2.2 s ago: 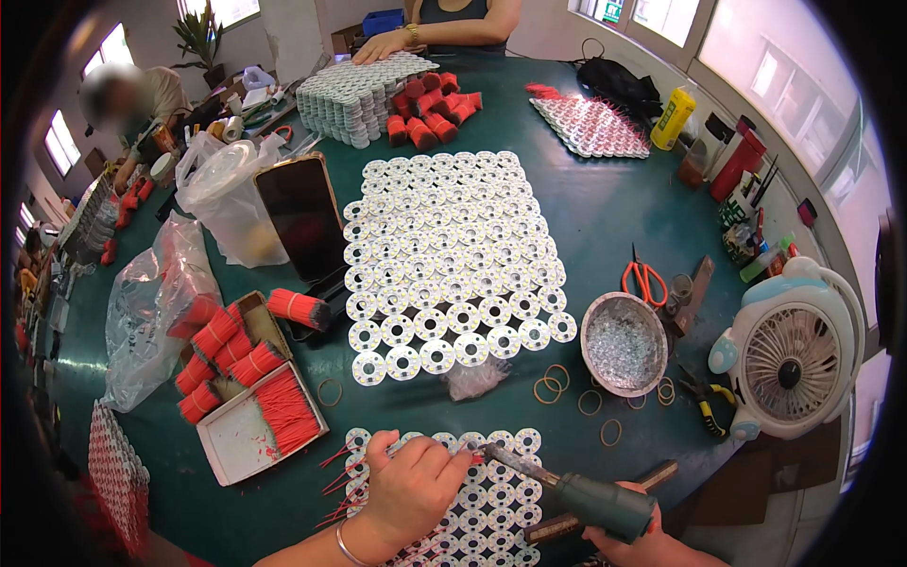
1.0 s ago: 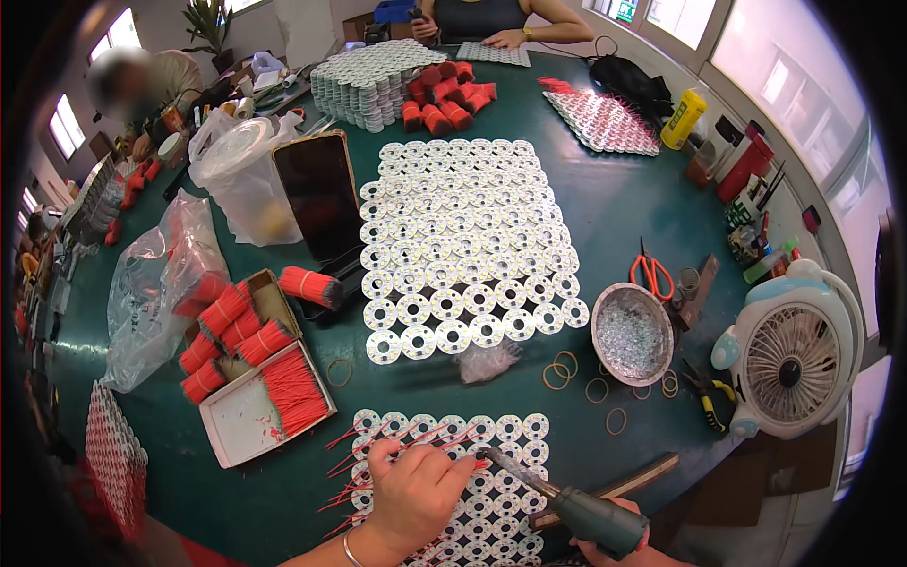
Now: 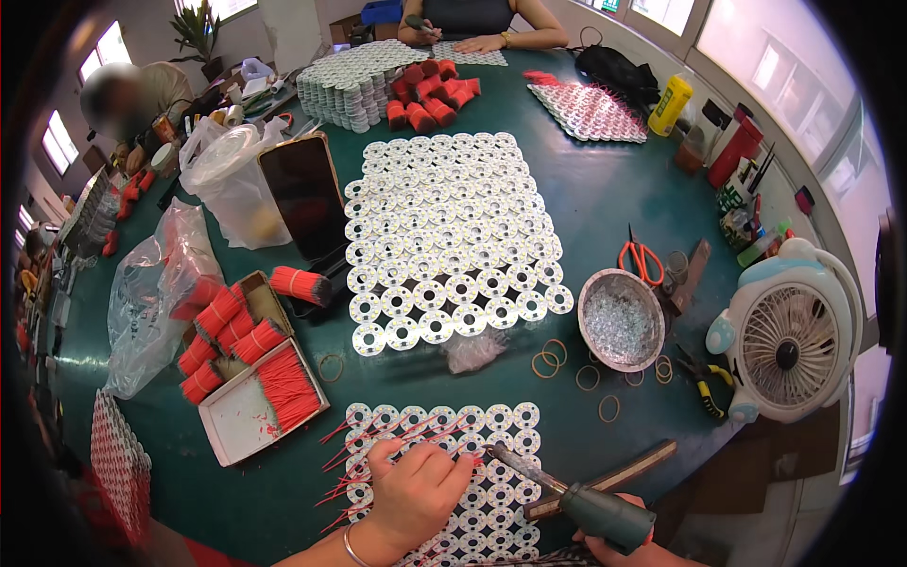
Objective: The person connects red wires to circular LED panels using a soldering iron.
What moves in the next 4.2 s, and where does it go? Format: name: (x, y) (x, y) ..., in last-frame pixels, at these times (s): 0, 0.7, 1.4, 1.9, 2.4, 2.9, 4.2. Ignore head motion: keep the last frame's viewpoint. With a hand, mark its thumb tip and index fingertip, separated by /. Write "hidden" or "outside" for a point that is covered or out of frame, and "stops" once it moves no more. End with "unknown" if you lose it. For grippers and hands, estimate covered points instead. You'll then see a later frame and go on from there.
green soldering iron: (584, 506) (608, 505) (577, 516) (581, 516) (585, 521) (576, 521) (571, 530)
small bunch of red wires: (475, 461) (473, 461) (468, 475) (467, 477) (474, 481) (472, 480) (471, 493)
left hand: (457, 470)/(466, 463) (460, 471)/(466, 464) (456, 489)/(462, 481) (454, 488)/(460, 481) (459, 492)/(467, 487) (457, 490)/(466, 485) (456, 504)/(462, 498)
right hand: (576, 530)/(584, 499) (595, 536)/(608, 492) (573, 545)/(594, 513) (572, 545)/(586, 512) (577, 550)/(594, 521) (569, 547)/(582, 516) (580, 561)/(585, 529)

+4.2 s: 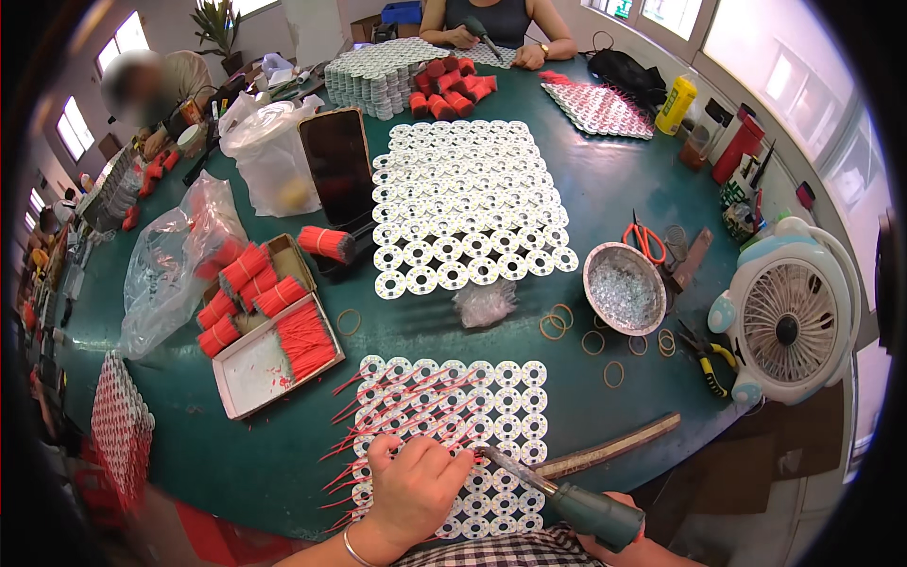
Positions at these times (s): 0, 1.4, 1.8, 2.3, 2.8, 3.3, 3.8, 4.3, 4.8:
green soldering iron: (572, 503) (615, 496) (583, 513) (575, 514) (589, 520) (571, 519) (597, 520) (576, 523) (610, 519)
small bunch of red wires: (473, 455) (469, 468) (478, 469) (477, 469) (472, 483) (467, 483) (471, 487) stops
left hand: (458, 466)/(465, 460) (456, 470)/(460, 463) (464, 478)/(471, 472) (466, 476)/(472, 471) (453, 489)/(462, 483) (455, 490)/(462, 485) (464, 496)/(467, 492) stops
right hand: (582, 536)/(587, 504) (597, 537)/(595, 498) (578, 545)/(591, 506) (574, 541)/(589, 503) (585, 549)/(587, 508) (571, 546)/(573, 525) (584, 544)/(596, 510) (577, 547)/(574, 533) (597, 549)/(595, 520)

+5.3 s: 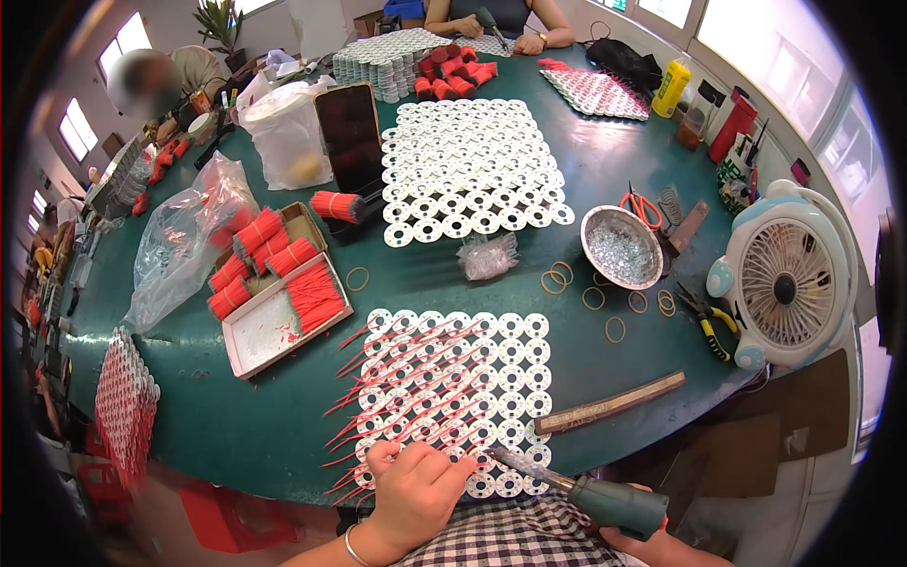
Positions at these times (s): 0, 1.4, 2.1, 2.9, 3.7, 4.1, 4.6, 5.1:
green soldering iron: (590, 495) (590, 505) (586, 506) (613, 495) (581, 510) (587, 510) (591, 514) (598, 511)
small bunch of red wires: (473, 464) (482, 471) (482, 470) (472, 473) (469, 496) (470, 496) (477, 502) (477, 503)
left hand: (464, 475)/(470, 467) (469, 479)/(479, 474) (471, 479)/(478, 475) (459, 484)/(468, 477) (459, 501)/(467, 490) (457, 500)/(466, 491) (468, 503)/(474, 495) (468, 504)/(474, 498)
right hand: (600, 528)/(596, 501) (595, 535)/(597, 512) (593, 535)/(586, 520) (611, 527)/(604, 504) (591, 545)/(600, 509) (595, 537)/(593, 515) (605, 544)/(609, 519) (607, 538)/(605, 515)

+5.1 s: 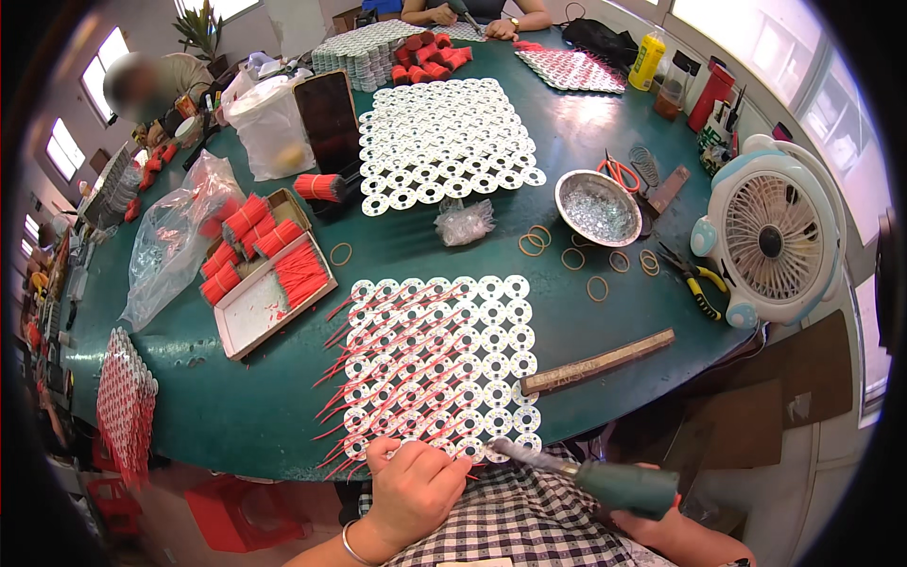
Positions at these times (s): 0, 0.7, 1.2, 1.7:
green soldering iron: (597, 479) (614, 476) (591, 484) (632, 471)
small bunch of red wires: (471, 473) (486, 456) stops
left hand: (461, 475)/(466, 467) (475, 462)/(485, 457) stops
right hand: (609, 508)/(605, 484) (628, 510)/(618, 483) (602, 514)/(600, 496) (638, 494)/(631, 472)

